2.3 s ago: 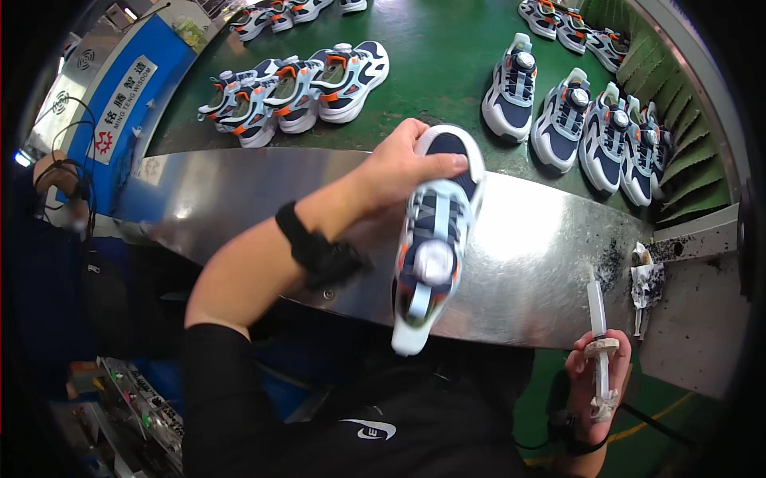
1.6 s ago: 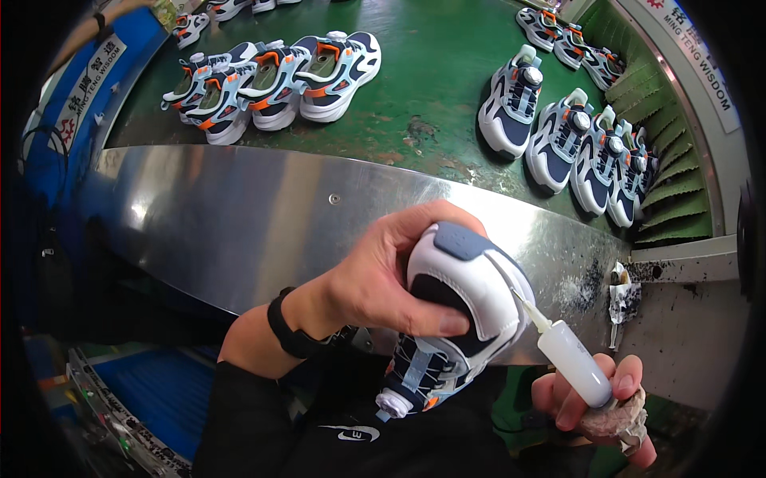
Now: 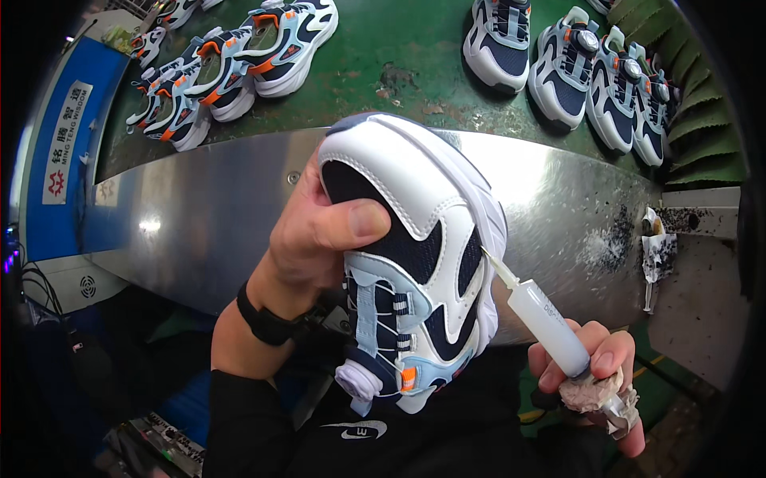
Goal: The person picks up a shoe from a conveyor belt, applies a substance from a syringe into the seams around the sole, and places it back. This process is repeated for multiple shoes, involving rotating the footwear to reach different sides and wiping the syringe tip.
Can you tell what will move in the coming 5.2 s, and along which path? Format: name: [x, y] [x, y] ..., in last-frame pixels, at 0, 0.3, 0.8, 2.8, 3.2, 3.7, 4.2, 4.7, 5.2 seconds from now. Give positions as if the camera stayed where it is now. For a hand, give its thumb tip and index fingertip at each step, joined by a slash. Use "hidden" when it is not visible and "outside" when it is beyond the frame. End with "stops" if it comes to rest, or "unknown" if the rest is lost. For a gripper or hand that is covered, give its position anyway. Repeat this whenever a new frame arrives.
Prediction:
glue syringe with wrapped grip: [557, 338] [549, 341] [532, 370] [487, 375] [509, 416] [556, 443] [548, 427] [535, 412] [532, 411]
navy and white sneaker: [413, 251] [409, 251] [411, 250] [384, 293] [399, 301] [437, 292] [466, 278] [471, 265] [468, 257]
left hand: [374, 221]/[404, 142] [371, 195]/[413, 153] [351, 157]/[402, 138] [354, 407]/[373, 341] [390, 411]/[422, 352] [472, 379]/[504, 353] [512, 348]/[542, 316] [524, 340]/[548, 316] [516, 333]/[541, 311]
right hand: [644, 433]/[597, 367] [631, 437]/[584, 368] [590, 473]/[562, 393] outside/[498, 399] outside/[516, 445] outside/[558, 477] outside/[531, 465] [494, 464]/[509, 438] [493, 465]/[512, 436]

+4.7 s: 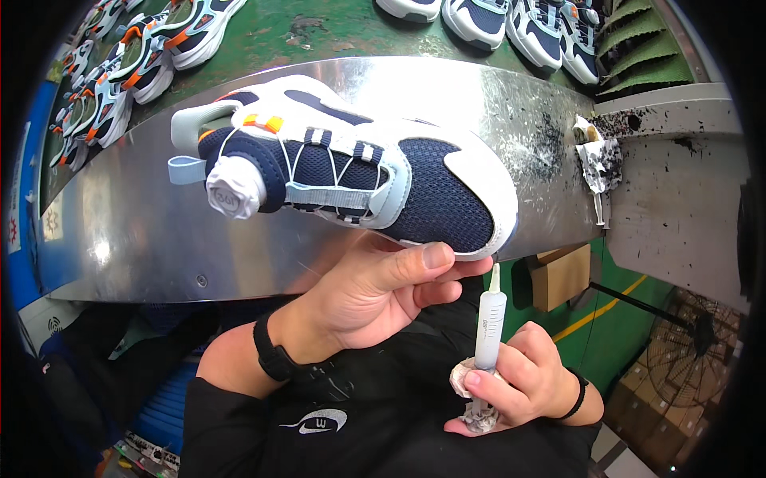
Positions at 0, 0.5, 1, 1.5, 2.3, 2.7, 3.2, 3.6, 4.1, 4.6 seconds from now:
glue syringe with wrapped grip: [487, 344] [484, 344] [520, 256] [533, 250] [465, 233] [463, 238] [466, 255] [461, 266] [455, 274] [528, 247]
navy and white sneaker: [353, 173] [350, 167] [238, 186] [277, 183] [274, 178] [272, 181] [270, 196] [267, 202] [266, 205] [261, 198]
left hand: [436, 248]/[467, 222] [427, 244]/[459, 220] [130, 257]/[144, 206] [159, 128]/[186, 110] [169, 128]/[183, 114] [162, 140]/[176, 117] [154, 144]/[171, 124] [152, 145]/[172, 127] [149, 143]/[171, 125] [151, 164]/[171, 144]
right hand: [457, 416]/[460, 379] [457, 416]/[463, 376] [488, 346]/[525, 240] [549, 363]/[543, 237] [614, 282]/[510, 222] [609, 292]/[508, 230] [601, 313]/[507, 251] [581, 335]/[503, 264] [572, 343]/[492, 276] [581, 343]/[545, 254]

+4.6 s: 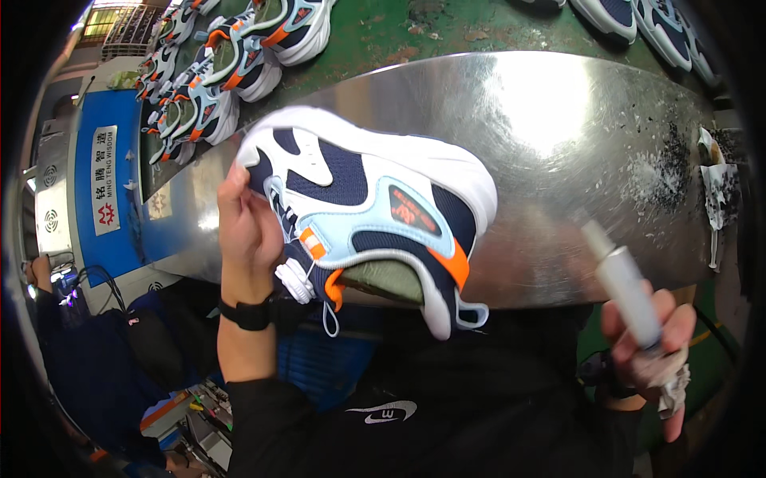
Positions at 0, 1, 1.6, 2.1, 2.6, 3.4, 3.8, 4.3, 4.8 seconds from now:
glue syringe with wrapped grip: [636, 311] [642, 248] [640, 256] [674, 243] [660, 286] [665, 379] [634, 361] [628, 344] [601, 311]
navy and white sneaker: [365, 213] outside stops
navy and white sneaker: [296, 29] [293, 3] [334, 17] [477, 165] [485, 170] [452, 247] [461, 261] [442, 236] [417, 202]
left hand: [243, 183]/[264, 158] [273, 59]/[253, 45] [324, 41]/[282, 11] [383, 175]/[344, 89] [479, 52]/[448, 49] [426, 300]/[439, 115] [429, 337]/[449, 157] [394, 259]/[421, 98] [359, 171]/[401, 74]
right hand: [643, 432]/[648, 328] [577, 329]/[653, 241] [584, 332]/[652, 231] [631, 345]/[680, 240] [610, 378]/[666, 275] unknown

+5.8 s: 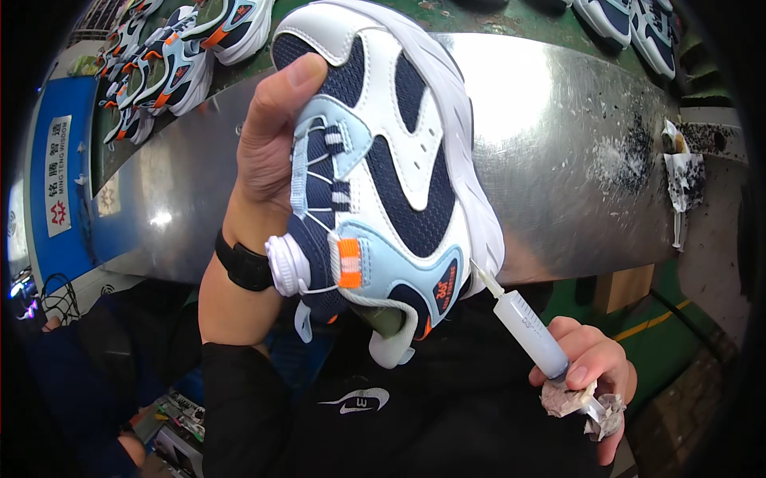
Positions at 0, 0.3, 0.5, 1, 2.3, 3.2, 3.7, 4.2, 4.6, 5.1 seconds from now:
glue syringe with wrapped grip: [541, 347] [537, 343] [535, 332] [490, 304] [535, 393] [587, 408] [559, 376] [555, 364] [605, 308] [618, 267]
navy and white sneaker: [385, 179] [377, 195] [362, 213] [327, 224] [380, 238] [449, 204] [458, 170] [452, 162] [377, 213] outside
left hand: [294, 60]/[366, 37] [274, 68]/[345, 56] [246, 112]/[295, 91] [239, 264]/[244, 243] [384, 364]/[426, 286] [506, 304]/[545, 261] [539, 277]/[570, 240] [542, 270]/[574, 238] [363, 344]/[409, 270] [397, 55]/[411, 58]
right hand: [592, 469]/[573, 387] [587, 462]/[566, 378] [589, 449]/[564, 364] [536, 432]/[510, 329] outside/[550, 440] outside/[574, 468] [513, 445]/[527, 415] [511, 425]/[528, 394] [533, 391]/[602, 327] [566, 340]/[622, 268]

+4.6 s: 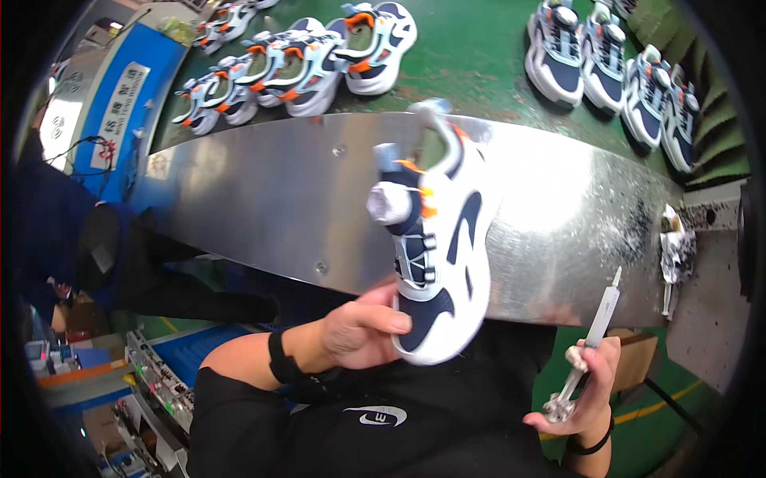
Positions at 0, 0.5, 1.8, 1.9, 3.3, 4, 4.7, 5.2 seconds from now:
glue syringe with wrapped grip: [592, 341] [606, 312] [616, 321] [614, 323] [581, 295] [566, 275] [546, 284] [534, 332]
navy and white sneaker: [437, 239] [506, 45] stops
navy and white sneaker: [377, 49] [377, 49] [377, 49] [377, 49] [414, 222] [433, 193] [429, 194] [426, 206]
left hand: [408, 327]/[449, 286] [477, 134]/[483, 138] [402, 193]/[387, 141] [399, 163]/[392, 131] [435, 271]/[467, 165] [408, 164]/[441, 112] [389, 131]/[435, 117] [381, 108]/[429, 100]
right hand: [525, 414]/[589, 351] [558, 374]/[608, 310] [581, 398]/[619, 316] [578, 404]/[618, 320] [648, 471]/[643, 315] [655, 406]/[606, 302] [613, 415]/[580, 305] [585, 460]/[560, 352]

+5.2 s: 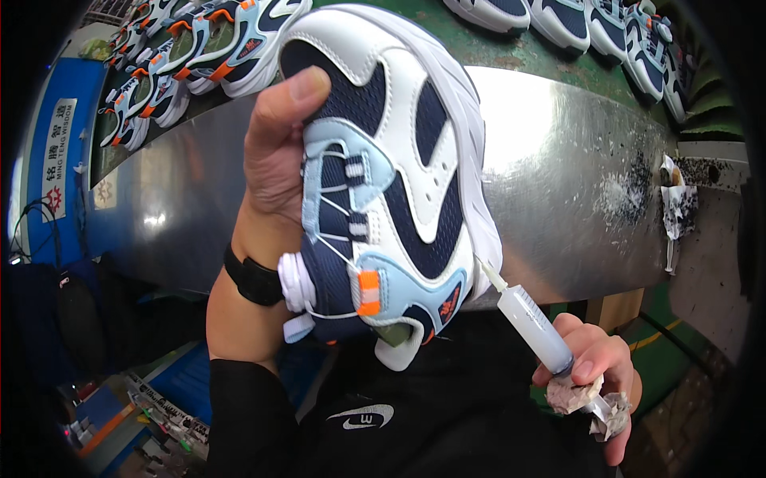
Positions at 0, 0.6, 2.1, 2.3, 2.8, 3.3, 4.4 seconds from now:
glue syringe with wrapped grip: [546, 342] [532, 337] [497, 346] [502, 376] [550, 422] [583, 420] [547, 391]
navy and white sneaker: [385, 191] [372, 224] [375, 257] [379, 257] [406, 257] [441, 236] [464, 208]
left hand: [290, 74]/[366, 46] [246, 111]/[266, 131] [349, 385]/[372, 307] [365, 388]/[396, 309] [424, 378]/[466, 315] [497, 337]/[535, 304] [545, 320]/[571, 285]
right hand: [604, 470]/[581, 377] [599, 448]/[565, 360] outside/[514, 375] outside/[512, 404] outside/[554, 469] outside/[581, 471] [503, 448]/[521, 424]

